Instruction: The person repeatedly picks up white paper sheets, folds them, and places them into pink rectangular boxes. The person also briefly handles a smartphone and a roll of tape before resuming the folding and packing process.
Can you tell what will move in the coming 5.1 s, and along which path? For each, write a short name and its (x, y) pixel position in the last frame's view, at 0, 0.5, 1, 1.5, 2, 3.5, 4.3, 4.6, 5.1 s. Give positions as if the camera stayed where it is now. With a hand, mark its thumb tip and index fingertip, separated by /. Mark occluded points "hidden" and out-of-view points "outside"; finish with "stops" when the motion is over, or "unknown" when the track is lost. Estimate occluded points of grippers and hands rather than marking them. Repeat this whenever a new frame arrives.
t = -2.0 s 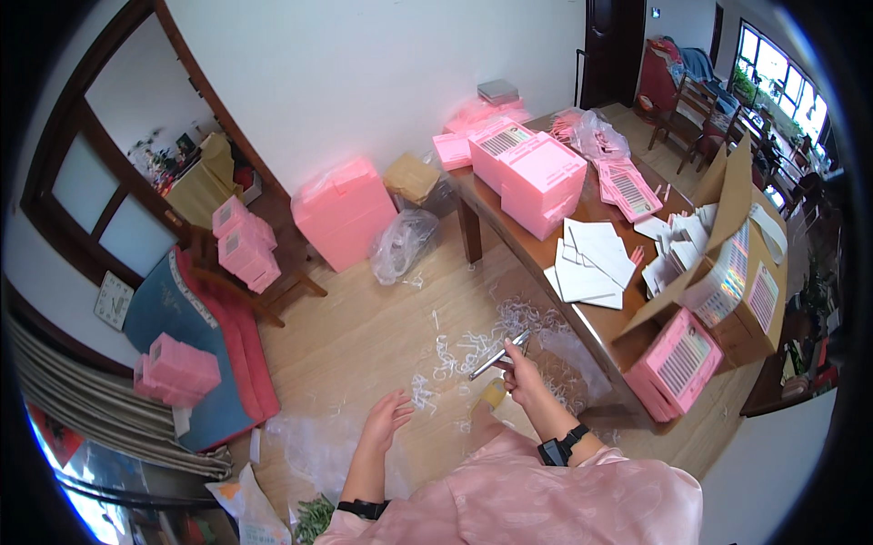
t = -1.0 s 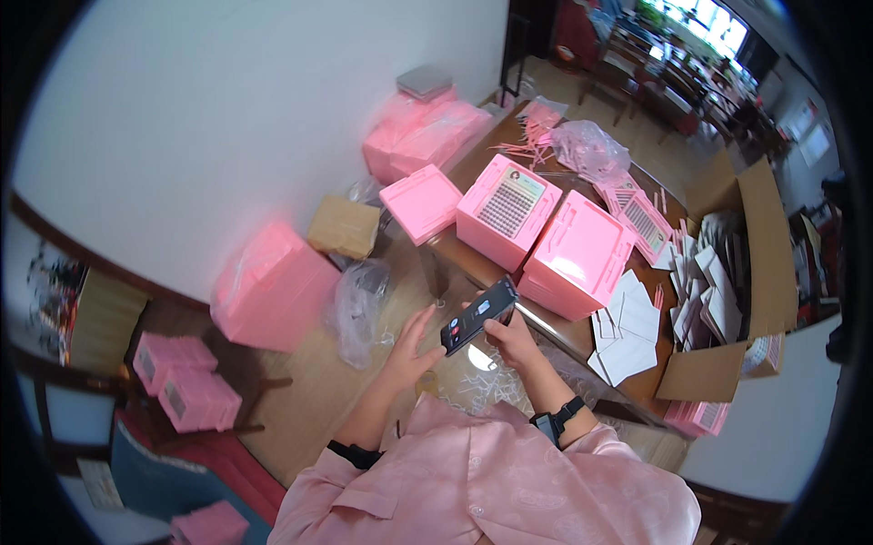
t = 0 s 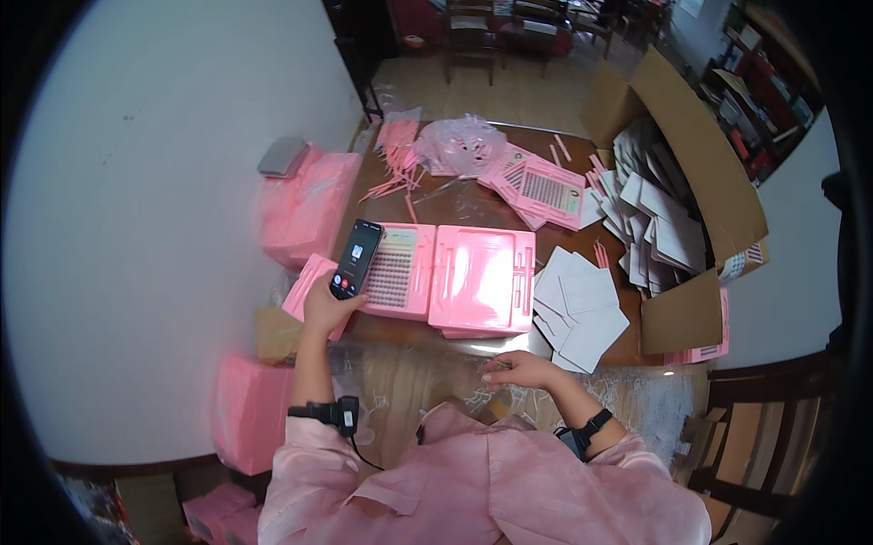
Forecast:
smartphone: (356, 259) (377, 245) (391, 241) (391, 241) (391, 241) (395, 218) (722, 361) (686, 397) (636, 349)
metal tweezers: (496, 362) (543, 370) (598, 350) (606, 360) (601, 348) (572, 347) hidden hidden hidden
left hand: (364, 302)/(347, 280) (363, 282)/(354, 239) (449, 279)/(437, 256) (580, 316)/(585, 268) (400, 294)/(389, 275) (402, 269)/(388, 216) (681, 402)/(698, 351) (590, 382)/(588, 363) (576, 346)/(569, 319)
right hand: (486, 380)/(484, 371) (529, 370)/(527, 372) (591, 352)/(592, 361) (603, 363)/(603, 368) (597, 353)/(597, 361) (560, 350)/(566, 344) (695, 406)/(713, 369) (673, 434)/(678, 407) (618, 376)/(638, 368)

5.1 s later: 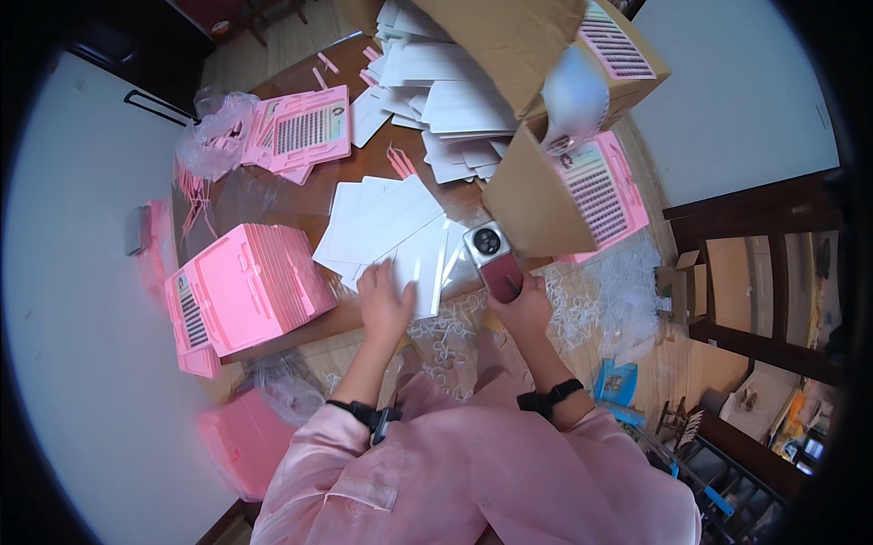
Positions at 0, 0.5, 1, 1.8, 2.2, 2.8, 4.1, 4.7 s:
metal tweezers: hidden (505, 291) (435, 246) (384, 240) (345, 249) (446, 319) (395, 277) (406, 285)
white-backed eyelash card: (396, 218) (400, 212) (353, 228) (325, 319) (331, 320) (342, 339) (367, 364) (397, 354)
left hand: (410, 287)/(385, 261) (407, 244)/(374, 190) (385, 261)/(319, 230) (268, 294)/(320, 221) (279, 295)/(326, 228) (296, 306)/(358, 245) (290, 331)/(339, 253) (345, 315)/(392, 254)
right hand: (491, 298)/(521, 275) (481, 284)/(503, 274) (424, 257)/(441, 256) (382, 247)/(387, 261) (355, 255)/(365, 253) (436, 343)/(456, 333) (417, 289)/(419, 285) (417, 301)/(419, 297)

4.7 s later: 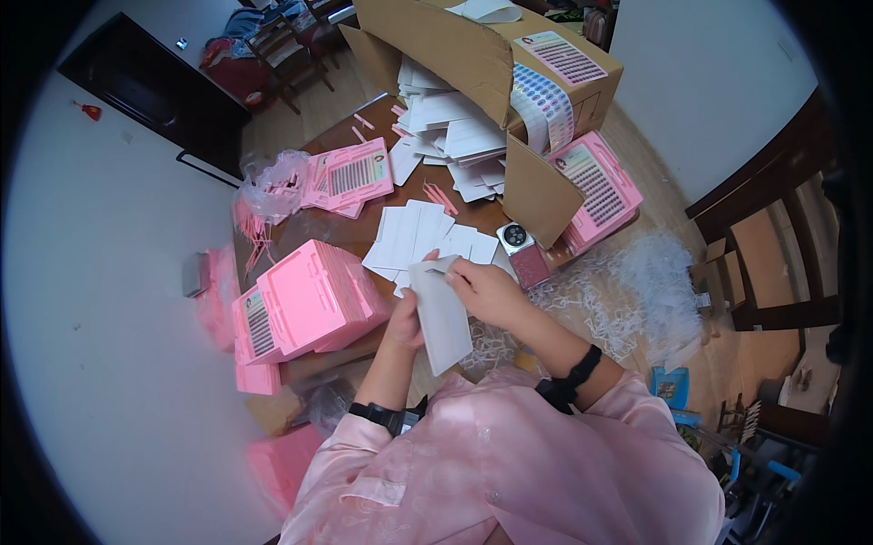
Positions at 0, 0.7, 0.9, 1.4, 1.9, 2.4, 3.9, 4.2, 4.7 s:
metal tweezers: (446, 272) (456, 321) (501, 349) (517, 275) (501, 298) (489, 282) (444, 259) (460, 260) (476, 260)
white-backed eyelash card: (441, 315) (449, 313) (427, 302) (426, 293) (441, 294) (415, 256) (383, 268) (415, 220) (358, 187)
pink plastic tray: (301, 296) (301, 296) (301, 296) (301, 296) (312, 292) (295, 297) (381, 266) (415, 223) (358, 190)
left hand: (398, 287)/(433, 250) (401, 296)/(433, 251) (386, 289)/(398, 242) (466, 326)/(451, 242) (297, 263)/(294, 246) (261, 268)/(264, 265) (337, 282)/(331, 256) (330, 319)/(336, 300) (436, 318)/(426, 305)
right hand: (456, 282)/(458, 284) (468, 319)/(469, 317) (521, 345)/(523, 342) (508, 290)/(509, 297) (489, 303)/(492, 296) (481, 279)/(480, 277) (433, 272)/(434, 257) (444, 230)/(443, 226) (465, 272)/(480, 277)

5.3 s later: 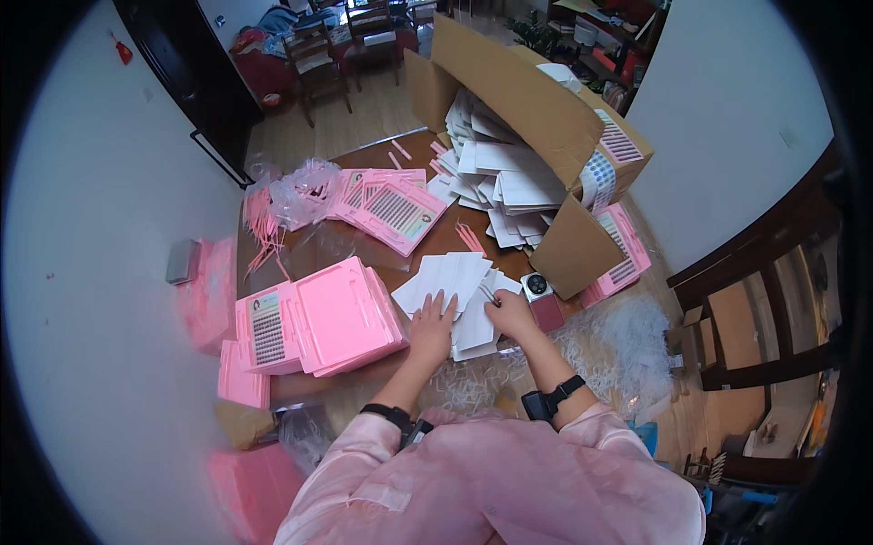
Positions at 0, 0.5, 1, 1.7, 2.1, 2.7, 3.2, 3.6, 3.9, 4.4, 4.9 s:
metal tweezers: (490, 296) (530, 309) (539, 309) (524, 311) (514, 312) (451, 302) (511, 368) (454, 339) (463, 330) (479, 317) (498, 359)
white-backed eyelash card: (476, 320) (512, 313) (510, 316) (528, 318) (471, 326) (443, 350) (421, 344) (441, 354) (416, 347) (431, 361) (425, 361)
white-backed eyelash card: (443, 283) (428, 275) (436, 289) (426, 239) (438, 272) stops
left hand: (448, 329)/(446, 297) (441, 301)/(436, 274) (471, 308)/(471, 286) (432, 283)/(427, 259) (418, 287)/(467, 265) (398, 314)/(441, 287) (369, 313)/(426, 280) (399, 324)/(443, 292) (366, 319)/(418, 285) (381, 328)/(440, 300) (374, 331)/(436, 299)
right hand: (486, 305)/(493, 305) (527, 317)/(534, 313) (529, 321)/(537, 324) (547, 327)/(545, 327) (495, 324)/(495, 328) (460, 312)/(463, 314) (516, 376)/(522, 373) (463, 344)/(467, 344) (525, 400)/(527, 393) (476, 317)/(477, 316) (487, 362)/(492, 359)

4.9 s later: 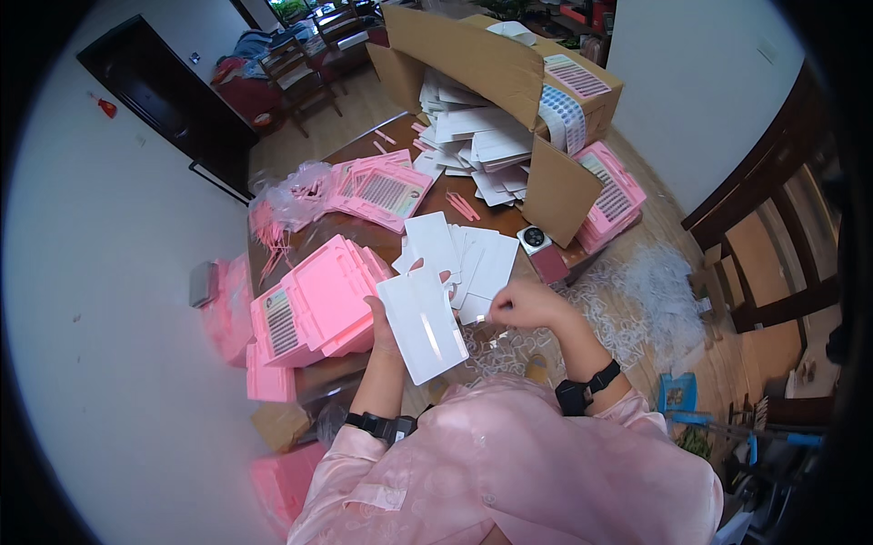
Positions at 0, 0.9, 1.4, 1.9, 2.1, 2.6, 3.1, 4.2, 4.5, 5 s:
metal tweezers: (496, 312) (474, 270) (480, 304) (512, 288) (453, 279) (467, 292) (472, 289) (495, 286) (522, 274) (530, 270)
white-backed eyelash card: (423, 323) (436, 321) (444, 325) (441, 320) (450, 323) (462, 330) (470, 325) (451, 291) (470, 277) (470, 273)
left hand: (362, 295)/(424, 261) (376, 285)/(442, 257) (391, 284)/(448, 262) (393, 279)/(447, 256) (412, 285)/(453, 257) (419, 294)/(466, 263) (431, 289)/(469, 259) (479, 325)/(450, 238) (375, 282)/(343, 247) (335, 299)/(335, 308)
right hand: (485, 316)/(492, 313) (473, 273)/(476, 273) (487, 310)/(494, 310) (500, 299)/(506, 294) (461, 284)/(464, 285) (455, 294)/(456, 292) (467, 288)/(471, 286) (485, 290)/(486, 293) (512, 277)/(514, 267) (519, 275)/(524, 274)

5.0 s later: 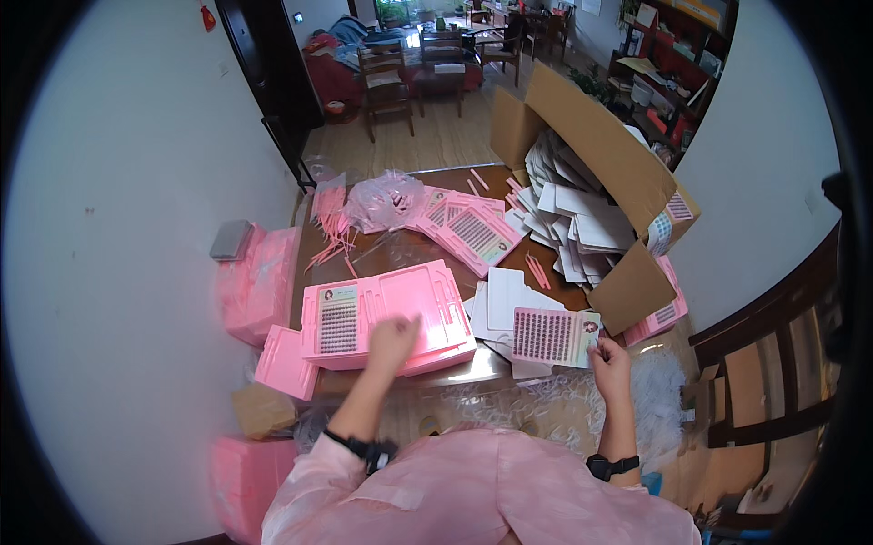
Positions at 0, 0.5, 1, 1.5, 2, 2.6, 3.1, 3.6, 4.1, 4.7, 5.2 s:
metal tweezers: (599, 347) (580, 338) (578, 305) (567, 317) (558, 335) hidden hidden hidden (574, 347) (582, 328) (548, 340)
white-backed eyelash card: (555, 337) (533, 336) (519, 311) (516, 320) (513, 336) (478, 221) stops
pink plastic tray: (416, 309) (423, 308) (512, 321) (524, 323) (516, 338) (478, 224) stops
white-backed eyelash card: (505, 296) (505, 296) (505, 296) (505, 296) (505, 296) (505, 296) (517, 293) (566, 353) (582, 367) (586, 356) (551, 359)
left hand: (412, 318)/(407, 327) (400, 335)/(413, 346) (464, 325)/(472, 321) (486, 323)/(495, 315) (480, 338)/(486, 328) (471, 392)/(476, 387) (487, 384)/(487, 378) (557, 327)/(533, 307) (569, 351)/(556, 318) (582, 345)/(563, 297) (518, 327)/(528, 300)
right hand: (589, 349)/(592, 349) (573, 338)/(574, 331) (572, 311)/(570, 309) (565, 322)/(564, 314) (553, 342)/(554, 335) (520, 277)/(529, 284) (506, 308)/(525, 291) (569, 363)/(559, 344) (574, 345)/(571, 345) (578, 331)/(576, 331) (545, 349)/(542, 347)

